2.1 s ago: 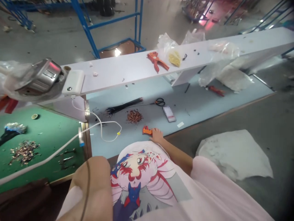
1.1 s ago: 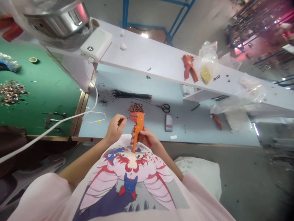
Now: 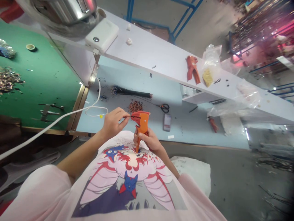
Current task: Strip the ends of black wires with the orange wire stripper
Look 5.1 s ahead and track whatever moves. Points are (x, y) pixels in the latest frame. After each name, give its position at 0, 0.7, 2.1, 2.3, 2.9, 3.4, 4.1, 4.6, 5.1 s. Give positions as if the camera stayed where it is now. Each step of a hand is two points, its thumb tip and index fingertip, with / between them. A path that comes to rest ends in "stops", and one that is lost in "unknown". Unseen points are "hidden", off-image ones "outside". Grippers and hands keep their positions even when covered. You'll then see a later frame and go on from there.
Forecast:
orange wire stripper: (142, 125) (144, 124) (144, 126) (144, 126) (144, 126) (144, 126) (149, 123) (157, 115) (155, 112)
black wire: (125, 118) (125, 118) (128, 118) (128, 118) (127, 118) (126, 120) (126, 116) (132, 125) (124, 115)
left hand: (129, 118)/(130, 118) (129, 117)/(130, 117) (132, 117)/(133, 118) (132, 117)/(133, 118) (131, 117)/(132, 118) (131, 118)/(131, 119) (130, 117)/(131, 116) (135, 125)/(137, 125) (126, 115)/(128, 116)
right hand: (138, 134)/(136, 133) (141, 132)/(139, 132) (141, 134)/(138, 135) (141, 134)/(138, 135) (140, 134)/(138, 135) (139, 133)/(140, 138) (149, 133)/(143, 129) (141, 124)/(145, 119) (146, 120)/(151, 115)

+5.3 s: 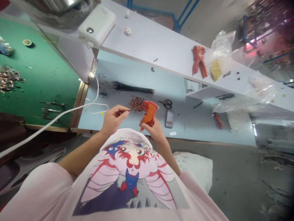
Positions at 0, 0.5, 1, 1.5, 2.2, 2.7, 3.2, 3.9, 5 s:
orange wire stripper: (149, 114) (147, 122) (146, 123) (145, 124) (154, 119) (161, 113) (166, 109) (165, 107) (137, 121)
black wire: (123, 112) (127, 113) (127, 114) (127, 115) (124, 114) (133, 123) (134, 121) (116, 113) (125, 118)
left hand: (128, 112)/(129, 112) (131, 113)/(131, 114) (131, 115)/(132, 115) (131, 115)/(132, 115) (128, 114)/(130, 114) (135, 122)/(136, 123) (136, 120)/(137, 121) (117, 113)/(117, 113) (131, 120)/(130, 121)
right hand: (141, 124)/(143, 119) (143, 136)/(140, 130) (141, 134)/(139, 132) (140, 133)/(139, 135) (148, 129)/(146, 123) (143, 120)/(145, 119) (147, 114)/(153, 113) (153, 112)/(156, 111) (140, 131)/(132, 127)

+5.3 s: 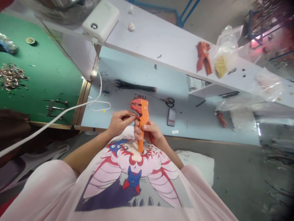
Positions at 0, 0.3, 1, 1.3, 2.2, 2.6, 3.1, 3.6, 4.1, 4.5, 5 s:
orange wire stripper: (143, 118) (143, 118) (143, 119) (143, 111) (148, 119) (158, 111) (162, 116) (172, 116) (147, 115) (155, 112) (148, 121)
black wire: (130, 116) (130, 117) (129, 118) (128, 111) (128, 112) (132, 116) (137, 120) (138, 114) (136, 120) (133, 117) (130, 112)
left hand: (136, 117)/(137, 117) (137, 118)/(137, 118) (137, 119)/(136, 119) (133, 111)/(133, 111) (132, 111)/(132, 112) (135, 117)/(135, 117) (137, 123)/(140, 122) (131, 114)/(132, 114) (139, 121)/(139, 120) (133, 118)/(135, 119) (131, 113)/(132, 114)
right hand: (143, 127)/(138, 125) (143, 126)/(139, 126) (142, 127)/(141, 130) (142, 110)/(140, 115) (145, 119)/(146, 119) (143, 120)/(145, 116) (144, 122)/(146, 119) (155, 117)/(155, 116) (142, 121)/(142, 119) (145, 119)/(145, 118) (144, 132)/(142, 127)

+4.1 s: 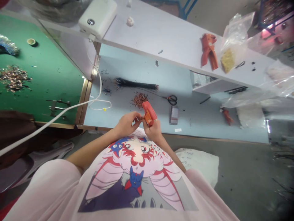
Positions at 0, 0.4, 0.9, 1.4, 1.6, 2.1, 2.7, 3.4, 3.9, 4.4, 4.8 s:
orange wire stripper: (149, 114) (157, 111) (149, 120) (148, 122) (148, 122) (148, 121) (148, 121) (147, 121) (149, 119) stops
black wire: (137, 120) (134, 116) (131, 112) (131, 112) (131, 113) (132, 113) (132, 113) (132, 114) (131, 111) (132, 111) (134, 110)
left hand: (140, 121)/(140, 119) (135, 117)/(136, 118) (132, 113)/(133, 113) (132, 114)/(134, 112) (133, 114)/(135, 113) (134, 114)/(136, 113) (134, 114)/(136, 114) (133, 115)/(135, 113) (133, 113)/(135, 112) (134, 111)/(135, 111) (135, 112)/(137, 110)
right hand: (143, 120)/(143, 118) (146, 118)/(146, 117) (146, 132)/(143, 127) (145, 136)/(141, 131) (145, 136)/(142, 130) (145, 135)/(143, 130) (143, 133)/(142, 130) (140, 131)/(142, 134) (144, 127)/(143, 127) (146, 131)/(143, 127) (145, 132)/(142, 128)

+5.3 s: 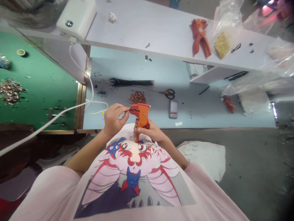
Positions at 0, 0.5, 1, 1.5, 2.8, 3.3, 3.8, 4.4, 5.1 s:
orange wire stripper: (142, 117) (142, 118) (145, 116) (156, 108) (158, 102) (157, 103) (152, 105) (144, 111) (143, 116)
black wire: (126, 110) (126, 111) (125, 111) (131, 119) (124, 116) (132, 118) (132, 118) (132, 117) (120, 106)
left hand: (128, 112)/(130, 110) (128, 112)/(129, 111) (127, 112)/(129, 110) (132, 118)/(133, 118) (126, 116)/(128, 117) (132, 119)/(134, 118) (133, 120)/(135, 119) (133, 120)/(135, 119) (122, 107)/(122, 106)
right hand: (137, 129)/(136, 127) (134, 128)/(138, 133) (143, 125)/(139, 122) (140, 118)/(144, 113) (153, 111)/(153, 104) (152, 113)/(151, 109) (147, 113)/(147, 109) (138, 117)/(139, 115) (140, 128)/(139, 119)

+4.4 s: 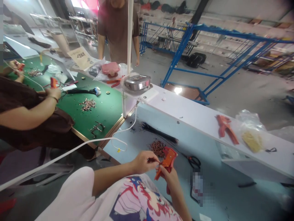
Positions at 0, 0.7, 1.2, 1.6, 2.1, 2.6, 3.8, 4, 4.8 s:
black wire: (155, 161) (151, 146) (154, 151) (156, 152) (157, 152) (157, 156) (158, 163) (158, 163) (152, 152)
left hand: (158, 164)/(160, 165) (153, 148)/(152, 147) (156, 152)/(156, 152) (156, 153)/(157, 153) (157, 153)/(158, 152) (158, 157)/(158, 158) (161, 164)/(164, 167) (161, 164)/(164, 167) (155, 154)/(156, 153)
right hand: (161, 165)/(161, 165) (158, 179)/(159, 169) (165, 182)/(158, 172) (165, 184)/(157, 174) (167, 183)/(160, 173) (166, 178)/(159, 170) (168, 178)/(162, 177) (168, 177)/(163, 178) (171, 163)/(167, 164)

